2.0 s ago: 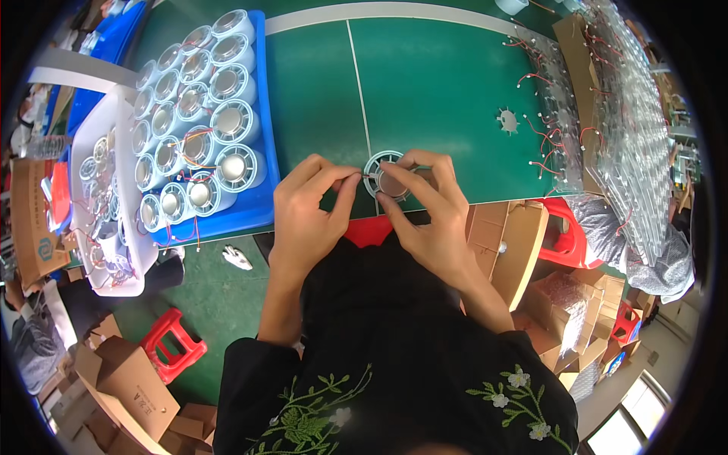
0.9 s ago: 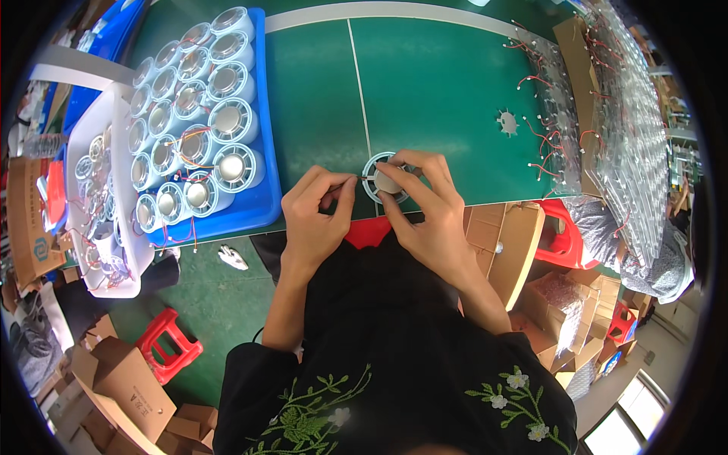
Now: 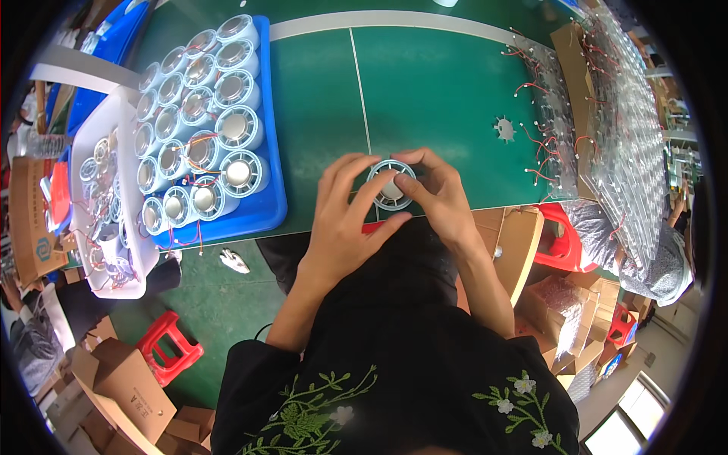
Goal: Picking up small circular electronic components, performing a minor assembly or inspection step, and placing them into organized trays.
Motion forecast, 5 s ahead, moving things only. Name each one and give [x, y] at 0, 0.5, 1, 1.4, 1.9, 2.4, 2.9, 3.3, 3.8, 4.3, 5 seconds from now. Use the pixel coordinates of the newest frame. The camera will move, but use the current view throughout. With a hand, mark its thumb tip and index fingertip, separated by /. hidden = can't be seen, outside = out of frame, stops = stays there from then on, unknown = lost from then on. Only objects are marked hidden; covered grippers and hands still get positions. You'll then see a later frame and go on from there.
light blue round housing: [391, 184] [369, 199] [256, 205] [253, 203] [339, 155] [372, 56] [362, 61] [362, 61] [423, 103] [427, 102] [455, 78]
light blue round housing: hidden outside outside outside outside outside outside [363, 16] [435, 61] [396, 77] [398, 165]
light blue round housing: hidden hidden hidden hidden hidden hidden [457, 12] [457, 12] [439, 18] [461, 43] [461, 43]
light blue round housing: hidden hidden hidden hidden hidden hidden [497, 37] [497, 37] [486, 42] [500, 76] [500, 76]
left hand: [384, 197]/[384, 171] [386, 219]/[371, 185] [284, 214]/[247, 193] [276, 218]/[242, 196] [354, 178]/[341, 125] [390, 74]/[385, 24] [343, 1]/outside [355, 22]/outside [420, 66]/[410, 34] [368, 90]/[387, 59] [376, 187]/[393, 168]
right hand: [396, 179]/[392, 160] [419, 173]/[412, 158] [415, 177]/[404, 174] [407, 181]/[399, 180] [403, 185]/[396, 184] [401, 183]/[394, 180] [396, 181]/[388, 180] [467, 81]/[475, 63] [428, 30]/[436, 4] [422, 114]/[425, 79] [591, 222]/[595, 211]

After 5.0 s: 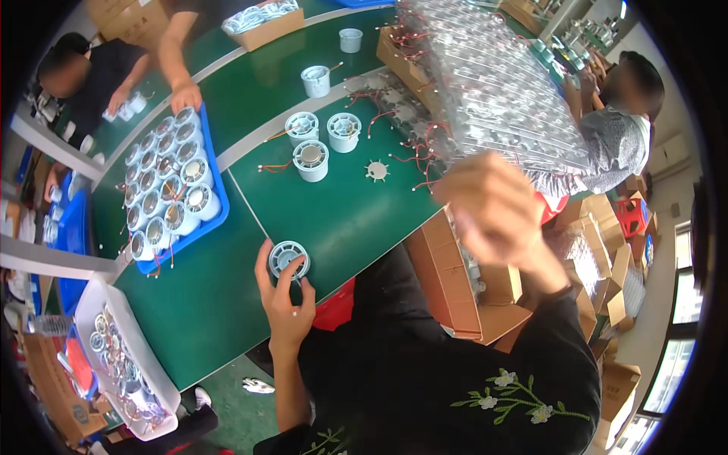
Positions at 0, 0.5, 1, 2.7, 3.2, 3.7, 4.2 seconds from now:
light blue round housing: [289, 260] [286, 274] [286, 285] [295, 279] [287, 281] stops
metal disc with red wire: hidden hidden hidden hidden [314, 295] [295, 297] [289, 281]
left hand: [301, 279]/[302, 259] [289, 294]/[288, 279] [282, 291]/[277, 287] [280, 303]/[275, 300] [259, 316]/[249, 303] [316, 308]/[319, 301] [292, 298]/[294, 287]
right hand: [454, 199]/[444, 191] [509, 40]/[515, 33] outside [547, 44]/[541, 30] [348, 283]/[314, 272] [326, 300]/[316, 293] [311, 287]/[287, 270]

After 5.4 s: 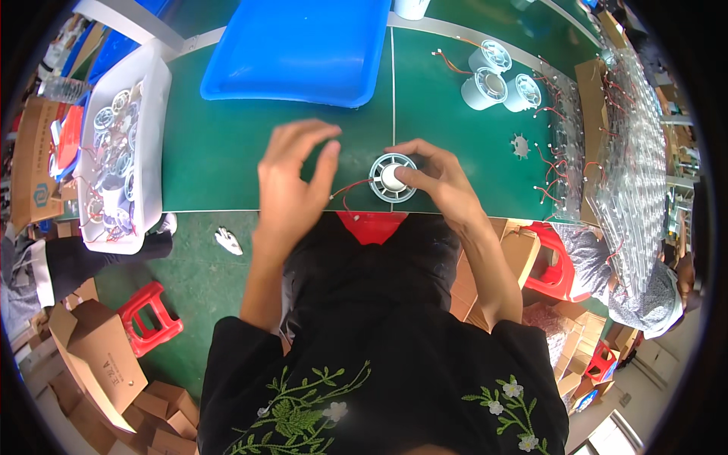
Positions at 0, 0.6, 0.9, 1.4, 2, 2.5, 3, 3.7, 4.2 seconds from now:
light blue round housing: [394, 177] [394, 177] [387, 177] [384, 182] [206, 55] [197, 44] stops
light blue round housing: [412, 7] [412, 7] [412, 7] [412, 7] [412, 7] [412, 7] [398, 19] [435, 129] [433, 136]
blue plastic tray: [300, 48] [245, 104] [241, 111] stops
metal disc with red wire: [392, 177] [395, 178] [388, 177] [384, 180] [201, 54] [191, 38] stops
left hand: [343, 151]/[334, 133] [256, 198]/[252, 178] [331, 186]/[324, 149] [389, 177]/[383, 157] [227, 65]/[200, 44] outside [363, 47]/[385, 14] [367, 152]/[366, 129] [361, 150]/[360, 144]
right hand: [394, 174]/[386, 157] [393, 171]/[387, 159] [390, 172]/[382, 157] [387, 171]/[382, 161] [426, 163]/[422, 150] [427, 173]/[423, 165] [421, 171]/[412, 167] [518, 172]/[526, 154] [601, 219]/[621, 201]

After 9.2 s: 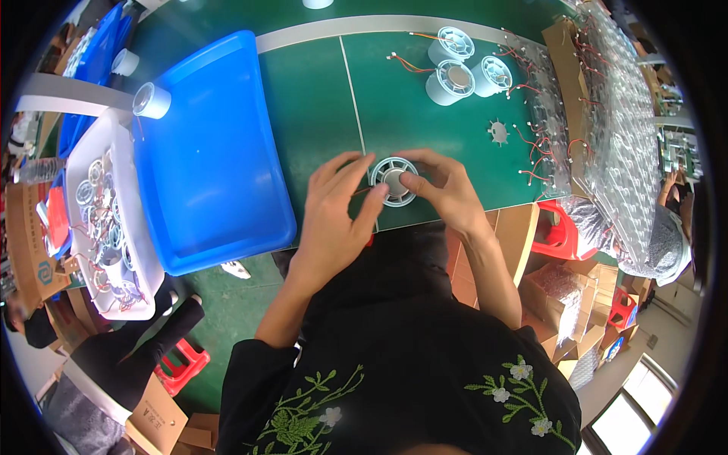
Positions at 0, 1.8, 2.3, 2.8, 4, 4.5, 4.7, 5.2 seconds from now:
light blue round housing: [394, 182] [178, 86] stops
metal disc with red wire: [395, 182] [158, 91] stops
clear plastic blister tray: [618, 131] [612, 126] [665, 194] [439, 445] hidden hidden hidden hidden
light blue round housing: [125, 63] [125, 63] [125, 63] hidden hidden [139, 53] [147, 45] outside
left hand: [381, 193]/[367, 156] [255, 65]/[258, 31] [127, 30]/[120, 25] outside [148, 43]/[133, 46] [161, 50]/[136, 48] [162, 51]/[139, 46] outside
right hand: [400, 174]/[394, 156] [645, 218]/[653, 214] [588, 298]/[598, 292] outside [464, 335]/[477, 338] [455, 285]/[462, 277] [449, 296]/[451, 292] [442, 300]/[441, 297]

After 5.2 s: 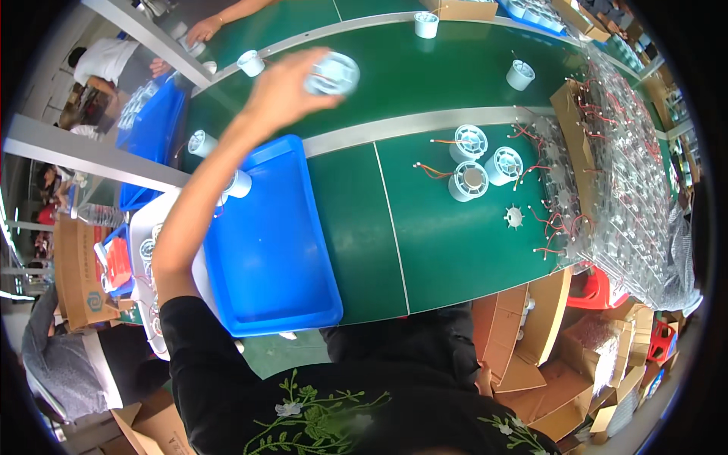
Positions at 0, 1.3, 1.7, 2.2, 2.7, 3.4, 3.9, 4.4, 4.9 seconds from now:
light blue round housing: [334, 75] [422, 144] stops
light blue round housing: [313, 80] [386, 145] stops
light blue round housing: [250, 63] [241, 88] [209, 86] [220, 51] [336, 200] [363, 182] stops
light blue round housing: [201, 143] hidden hidden hidden [314, 161] [351, 147] stops
light blue round housing: [425, 24] [425, 24] [425, 24] [425, 24] [425, 24] [425, 24] [294, 41] [387, 274] [398, 270]
left hand: [333, 98]/[326, 54] [246, 89]/[232, 76] [304, 45]/[305, 48] [220, 52]/[208, 37] [332, 225]/[335, 184] [315, 45]/[303, 24] [294, 50]/[280, 26] [361, 287]/[401, 263] [379, 280]/[383, 256]
right hand: [475, 364]/[474, 360] [477, 376]/[475, 374] [456, 370]/[456, 369] [398, 299]/[399, 299] [459, 364]/[459, 362] [468, 367]/[466, 362] [509, 357]/[512, 354] [641, 149]/[641, 139] [612, 114]/[618, 112]

